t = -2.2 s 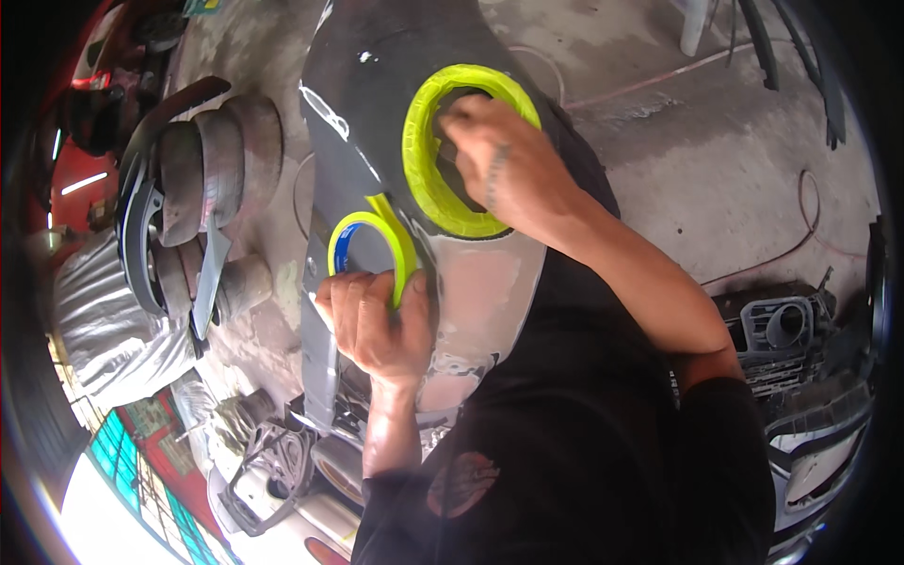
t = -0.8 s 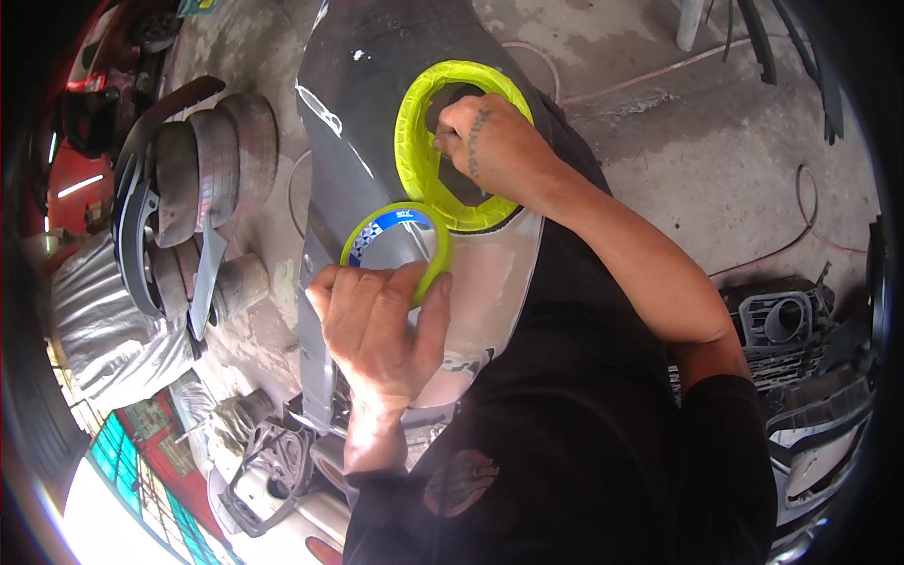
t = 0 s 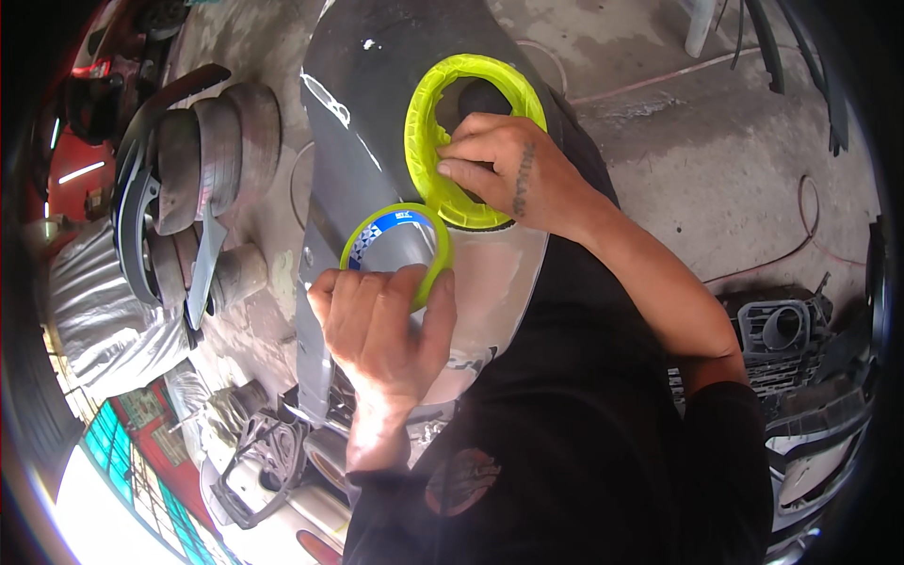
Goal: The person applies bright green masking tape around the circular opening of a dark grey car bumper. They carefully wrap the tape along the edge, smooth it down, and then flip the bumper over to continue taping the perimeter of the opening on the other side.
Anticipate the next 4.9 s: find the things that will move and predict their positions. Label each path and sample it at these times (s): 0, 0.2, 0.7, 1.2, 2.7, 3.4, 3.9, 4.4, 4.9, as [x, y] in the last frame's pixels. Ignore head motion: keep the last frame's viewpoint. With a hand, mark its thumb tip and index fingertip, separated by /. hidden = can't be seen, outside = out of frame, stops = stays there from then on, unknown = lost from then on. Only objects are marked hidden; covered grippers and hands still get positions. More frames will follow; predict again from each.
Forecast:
roll of bright green masking tape: [395, 258] [398, 263] [412, 274] [403, 285] [421, 262] [421, 268] [409, 273] [416, 281] [386, 303]
left hand: [441, 279]/[421, 274] [445, 276]/[430, 278] [466, 295]/[458, 302] [451, 307]/[434, 306] [463, 289]/[448, 270] [466, 295]/[448, 280] [464, 282]/[440, 284] [464, 288]/[453, 293] [430, 314]/[418, 319]
right hand: [452, 173]/[453, 168] [442, 174]/[450, 171] [438, 165]/[448, 158] [466, 191]/[447, 174] [461, 141]/[469, 134] [470, 166]/[474, 163] [455, 182]/[467, 170] [448, 180]/[459, 174] [459, 185]/[465, 175]

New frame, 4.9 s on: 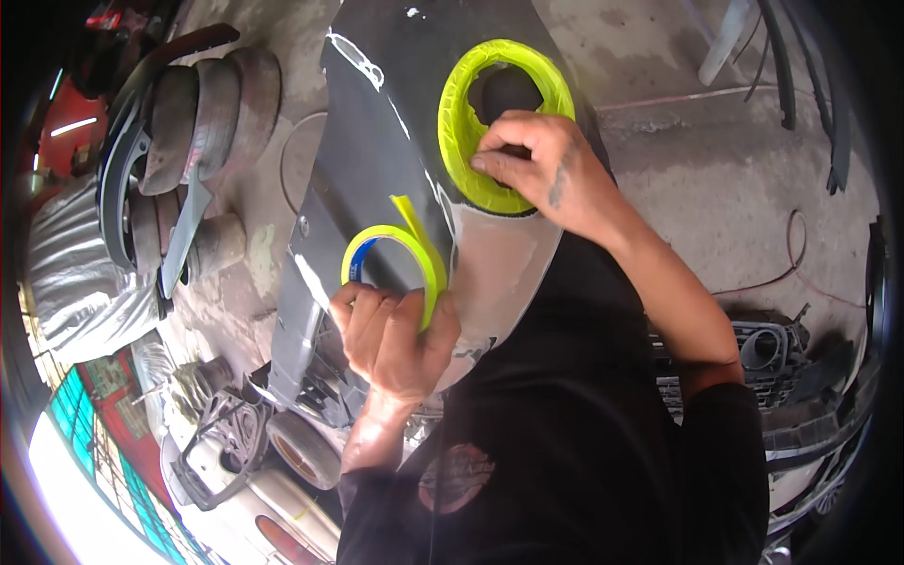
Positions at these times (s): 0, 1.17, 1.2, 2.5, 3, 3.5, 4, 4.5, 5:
roll of bright green masking tape: [394, 277] [428, 263] [429, 263] [463, 260] [443, 270] [436, 263] [402, 293] [393, 273] [395, 273]
left hand: [439, 294]/[427, 297] [473, 311]/[452, 291] [476, 312]/[454, 291] [500, 300]/[491, 279] [491, 292]/[474, 284] [481, 275]/[474, 284] [460, 300]/[442, 313] [433, 290]/[419, 287] [434, 291]/[421, 287]
right hand: [482, 166]/[488, 157] [476, 190]/[471, 184] [487, 178]/[481, 174] [511, 135]/[517, 132] [496, 180]/[500, 176] [493, 178]/[500, 172] [501, 173]/[508, 165] [468, 214]/[469, 146] [445, 202]/[443, 126]

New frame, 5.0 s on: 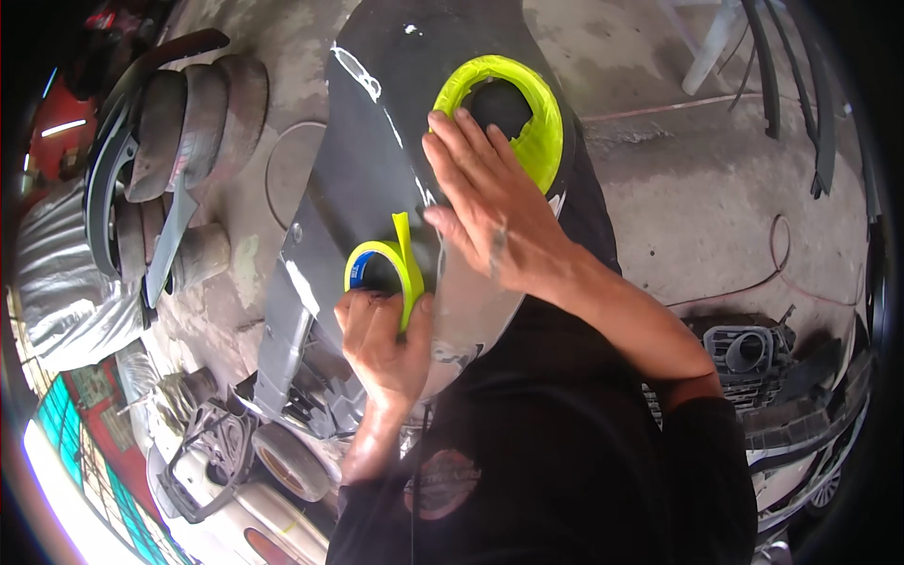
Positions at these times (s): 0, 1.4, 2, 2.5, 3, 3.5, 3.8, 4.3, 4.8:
roll of bright green masking tape: [381, 285] [383, 285] [386, 284] [384, 284] [385, 287] [427, 295] [472, 287] [494, 293] [485, 293]
left hand: [420, 303]/[407, 299] [427, 305]/[413, 301] [428, 301]/[414, 300] [423, 305]/[409, 299] [428, 310]/[413, 304] [487, 342]/[458, 322] [521, 350]/[495, 325] [522, 349]/[511, 314] [509, 344]/[498, 311]
right hand: [430, 215]/[430, 139] [492, 97]/[476, 65] [465, 91]/[475, 78] [480, 83]/[478, 69] [507, 169]/[484, 148] [479, 236]/[464, 224] [524, 193]/[519, 192] [497, 137]/[495, 134] [494, 141]/[506, 140]

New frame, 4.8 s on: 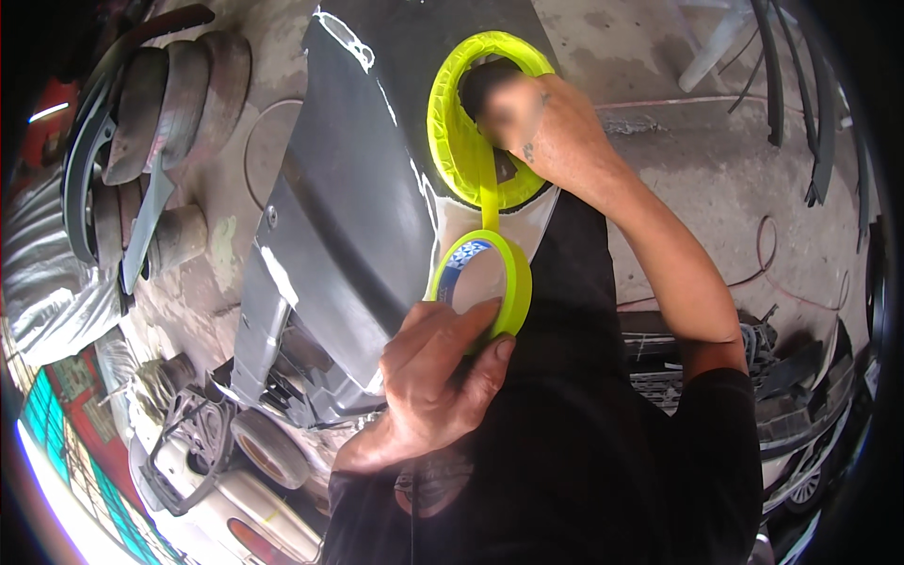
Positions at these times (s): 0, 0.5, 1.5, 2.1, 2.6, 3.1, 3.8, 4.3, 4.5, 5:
roll of bright green masking tape: [480, 285] [481, 290] [473, 296] [475, 302] [459, 295] [457, 295] [446, 296] [448, 297] [457, 294] [489, 283]
left hand: [505, 340]/[495, 305] [520, 332]/[501, 318] [520, 326]/[506, 333] [515, 334]/[504, 338] [501, 321]/[491, 325] [499, 322]/[489, 317] [508, 312]/[479, 338] [501, 313]/[487, 331] [516, 327]/[501, 345] [530, 335]/[517, 317]
right hand: [491, 124]/[503, 123] [495, 187]/[494, 181] [485, 183]/[494, 176] [490, 120]/[495, 121] [489, 119]/[488, 113] [495, 117]/[494, 101] [493, 177]/[496, 166] [490, 181]/[500, 175] [487, 185]/[494, 178] [543, 281]/[539, 255]

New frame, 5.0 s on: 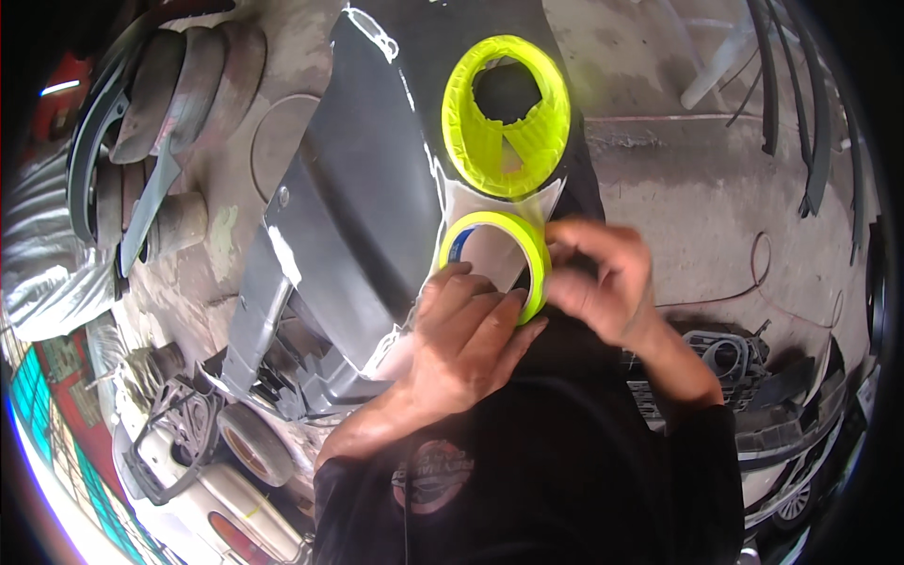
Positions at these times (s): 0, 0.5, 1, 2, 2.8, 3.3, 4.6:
roll of bright green masking tape: [493, 267] [568, 244] [573, 212] [560, 249] [527, 336] [591, 253] [551, 278]
left hand: [531, 321]/[520, 299] [503, 159]/[517, 144] [559, 146]/[541, 140] [499, 119]/[497, 114] [531, 162]/[524, 148] [569, 143]/[546, 145] [503, 122]/[498, 121]
right hand: [546, 264]/[543, 241] [569, 266]/[575, 234] [573, 242]/[583, 202] [559, 233]/[555, 194] [530, 284]/[518, 264] [600, 245]/[599, 202] [554, 254]/[545, 222]

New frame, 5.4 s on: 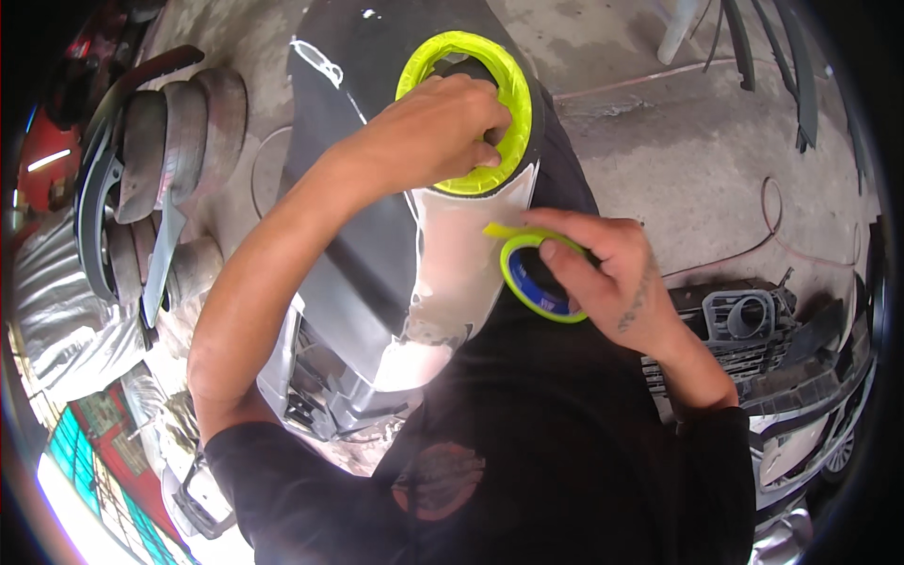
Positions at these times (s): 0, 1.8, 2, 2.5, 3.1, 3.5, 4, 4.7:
roll of bright green masking tape: [547, 275] [517, 274] [522, 270] [533, 263] [514, 280] [491, 394] [576, 121] [536, 58]
left hand: [488, 146]/[485, 135] [451, 121]/[439, 122] [450, 135]/[451, 135] [451, 140]/[442, 141] [468, 166]/[437, 149] [467, 169]/[445, 149] [483, 203]/[472, 162] [515, 139]/[494, 109]
right hand: [548, 249]/[523, 224] [514, 249]/[499, 216] [520, 241]/[506, 213] [519, 219]/[525, 215] [510, 252]/[494, 223] [474, 317]/[454, 319] [555, 169]/[521, 135] [545, 89]/[505, 52]

